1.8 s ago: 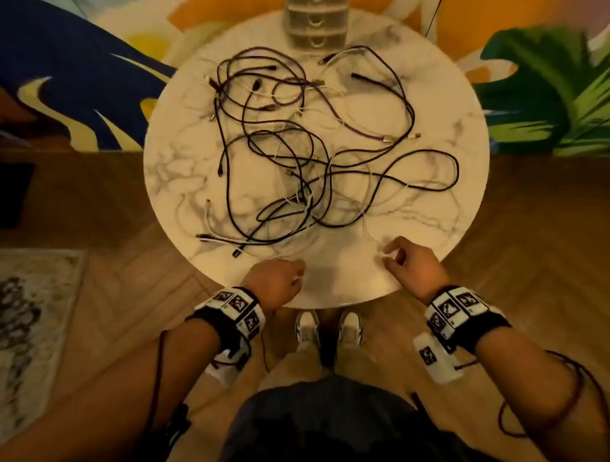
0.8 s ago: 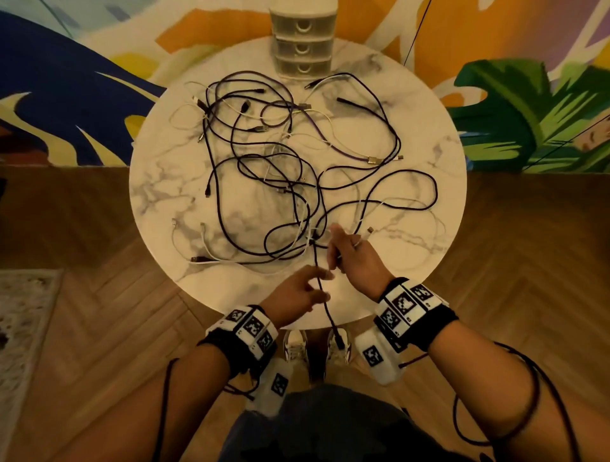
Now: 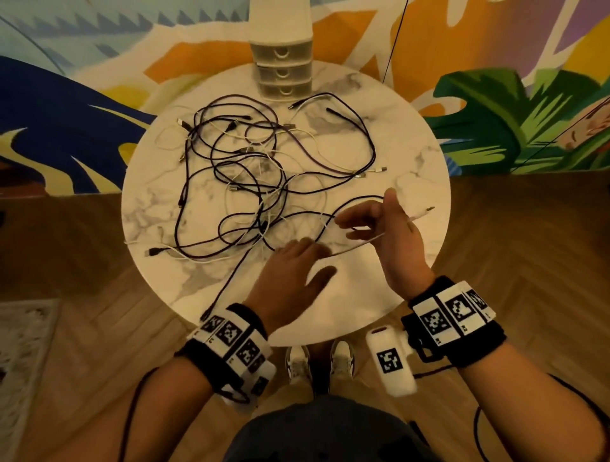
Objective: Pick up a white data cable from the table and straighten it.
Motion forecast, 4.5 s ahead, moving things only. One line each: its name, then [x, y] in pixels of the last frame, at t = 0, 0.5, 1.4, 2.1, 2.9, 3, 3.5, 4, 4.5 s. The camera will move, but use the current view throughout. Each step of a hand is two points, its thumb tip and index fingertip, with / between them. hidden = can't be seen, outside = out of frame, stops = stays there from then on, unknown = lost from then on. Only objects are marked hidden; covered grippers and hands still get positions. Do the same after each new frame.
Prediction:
white data cable: [348, 249] [319, 216] [327, 200] [343, 225] [363, 218] [388, 197] [360, 224] [395, 215] [361, 211]
left hand: [335, 268]/[332, 256] [399, 236]/[398, 243] [321, 219]/[315, 236] [278, 206]/[290, 218] [306, 276]/[310, 283] [264, 243]/[273, 256] [342, 263]/[338, 271] [284, 254]/[280, 255] [321, 248]/[314, 256]
right hand: [391, 189]/[342, 216] [359, 258]/[349, 246] [366, 197]/[353, 259] [422, 187]/[374, 209] [428, 174]/[389, 186] [473, 160]/[428, 169] [348, 228]/[325, 242] [448, 183]/[403, 201] [349, 228]/[346, 226]

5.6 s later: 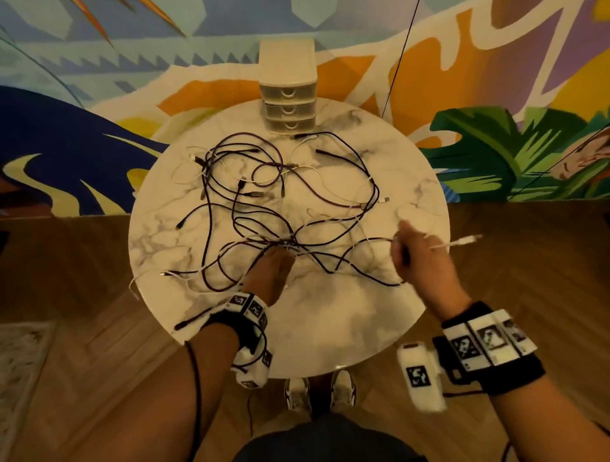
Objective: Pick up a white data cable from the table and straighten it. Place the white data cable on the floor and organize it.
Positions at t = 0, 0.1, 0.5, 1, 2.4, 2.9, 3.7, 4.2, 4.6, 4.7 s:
white data cable: [372, 239] [400, 220] [364, 244] [363, 224] [356, 223] [365, 251] [363, 228] [388, 243] [438, 284] [441, 283]
left hand: [293, 258]/[292, 259] [287, 243]/[288, 246] [330, 271]/[329, 271] [304, 240]/[300, 245] [316, 232]/[319, 241] [310, 256]/[311, 267] [321, 266]/[326, 266] [349, 305]/[340, 321] [361, 264]/[353, 269] [372, 286]/[366, 289]
right hand: [399, 218]/[396, 257] [432, 200]/[413, 237] [330, 248]/[328, 292] [396, 201]/[384, 238] [385, 197]/[365, 234] [360, 259]/[334, 276] [317, 238]/[324, 274] [376, 246]/[362, 285] [447, 336]/[449, 359] [455, 331]/[456, 360]

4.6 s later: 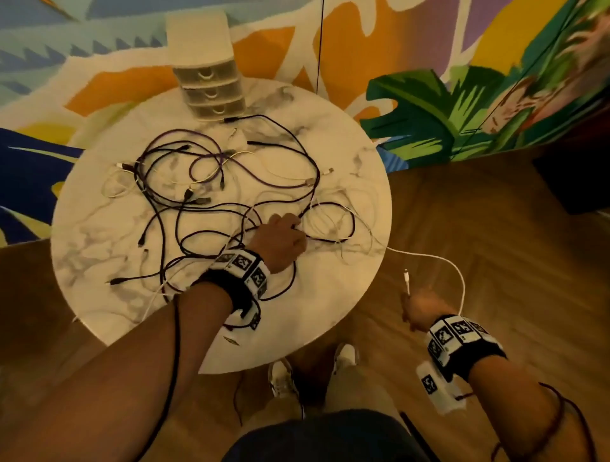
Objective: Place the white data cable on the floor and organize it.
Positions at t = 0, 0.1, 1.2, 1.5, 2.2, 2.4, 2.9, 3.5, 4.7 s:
white data cable: [386, 248] [388, 246] [494, 258] [492, 254] [519, 241] [527, 225] [513, 183] [523, 167] [499, 291]
left hand: [304, 241]/[299, 248] [320, 260]/[317, 265] [496, 161]/[477, 185] [511, 165]/[510, 184] [512, 234]/[505, 230] [517, 233]/[513, 249] [553, 93]/[571, 121] [508, 49]/[539, 69] [463, 256]/[456, 247]
right hand: [399, 295]/[405, 315] [405, 289]/[411, 315] [533, 303]/[528, 319] [545, 280]/[526, 299] [537, 191]/[529, 208] [556, 183]/[533, 194] [468, 229]/[448, 219] [434, 222]/[434, 232] [550, 304]/[531, 324]

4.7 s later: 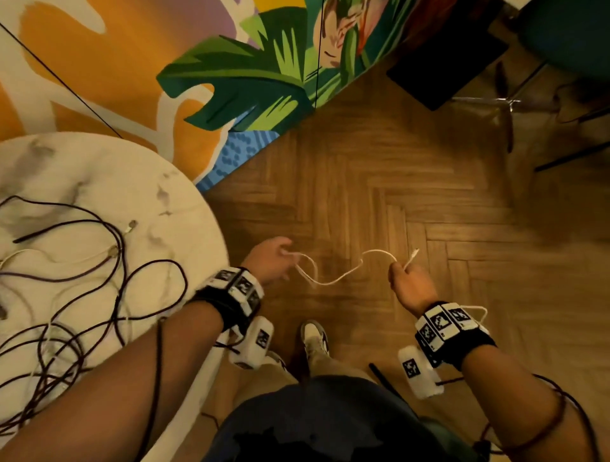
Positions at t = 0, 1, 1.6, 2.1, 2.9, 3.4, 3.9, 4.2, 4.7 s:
white data cable: [348, 271] [327, 224] [328, 258] [347, 215] [354, 219] [361, 242] [336, 276] [345, 267] [336, 251]
left hand: [299, 256]/[295, 244] [286, 250]/[285, 267] [321, 229]/[319, 252] [274, 281]/[276, 293] [277, 267]/[276, 258] [326, 218]/[322, 237] [281, 242]/[277, 237] [354, 208]/[352, 195] [378, 162]/[377, 183]
right hand: [392, 262]/[388, 284] [362, 194]/[353, 205] [349, 218]/[328, 235] [402, 177]/[381, 191] [415, 199]/[393, 211] [421, 188]/[398, 205] [454, 192]/[436, 206] [404, 183]/[390, 200] [338, 202]/[335, 215]

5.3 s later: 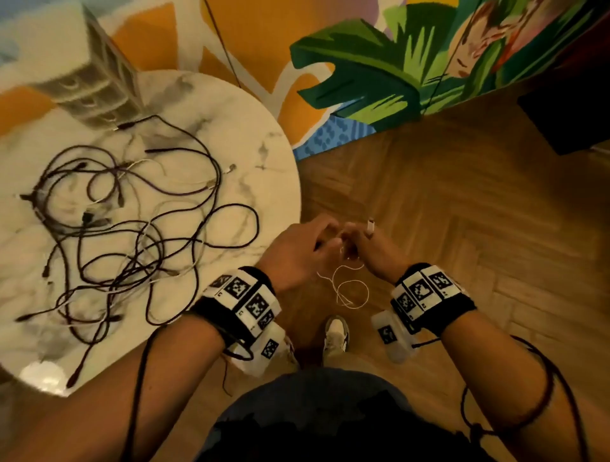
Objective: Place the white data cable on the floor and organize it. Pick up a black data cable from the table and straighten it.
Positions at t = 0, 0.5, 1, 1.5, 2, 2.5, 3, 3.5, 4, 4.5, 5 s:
white data cable: [346, 281] [289, 303] [249, 323] [241, 331] [180, 351] [203, 339] [211, 330] [189, 328] [217, 326] [271, 304] [225, 307]
black data cable: [198, 238] [198, 238] [198, 238] [174, 276] [172, 252] [210, 240] [210, 256] [208, 283] [206, 293] [218, 201] [197, 221]
left hand: [341, 238]/[340, 231] [195, 313]/[195, 299] [123, 331]/[118, 320] [164, 357]/[159, 348] [116, 274]/[126, 260] [132, 267]/[144, 245] [140, 291]/[148, 291] [149, 242]/[145, 244] [159, 257]/[158, 248] [101, 253]/[111, 274] [157, 229]/[162, 248]
right hand: [343, 221]/[332, 244] [272, 259]/[266, 282] [225, 269]/[216, 285] [213, 283]/[215, 306] [121, 284]/[94, 287] [154, 251]/[144, 277] [217, 173]/[199, 233] [105, 250]/[154, 295] [141, 273]/[155, 304] [263, 178]/[260, 203] [153, 211]/[161, 265]

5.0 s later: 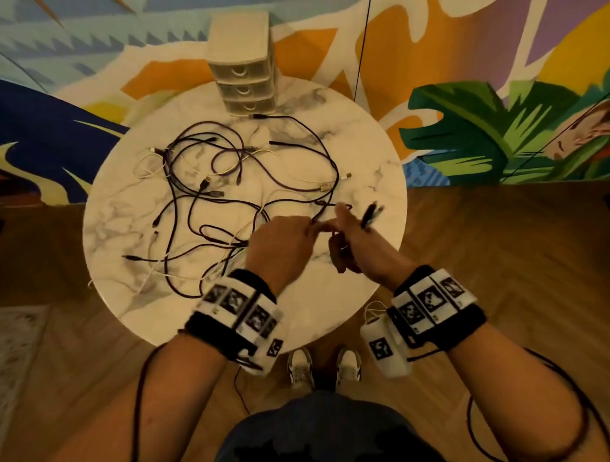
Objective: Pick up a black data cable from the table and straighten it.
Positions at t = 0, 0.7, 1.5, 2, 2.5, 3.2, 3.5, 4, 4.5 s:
white data cable: [374, 309] [374, 313] [365, 322] [374, 314] [380, 327] [370, 320] [359, 322] [358, 325] [370, 330]
black data cable: [319, 219] [334, 212] [328, 201] [334, 194] [354, 217] [368, 210] [331, 192] [337, 179] [321, 192]
left hand: [319, 217]/[309, 235] [282, 236]/[278, 244] [245, 222]/[241, 240] [257, 223]/[245, 243] [282, 253]/[273, 262] [321, 223]/[317, 207] [253, 216]/[247, 221] [245, 200]/[251, 225] [273, 217]/[275, 231]
right hand: [336, 202]/[318, 251] [409, 164]/[366, 182] [369, 176]/[338, 189] [396, 173]/[368, 177] [426, 179]/[403, 174] [333, 199]/[308, 224] [369, 164]/[336, 185] [415, 147]/[367, 151] [282, 193]/[268, 221]

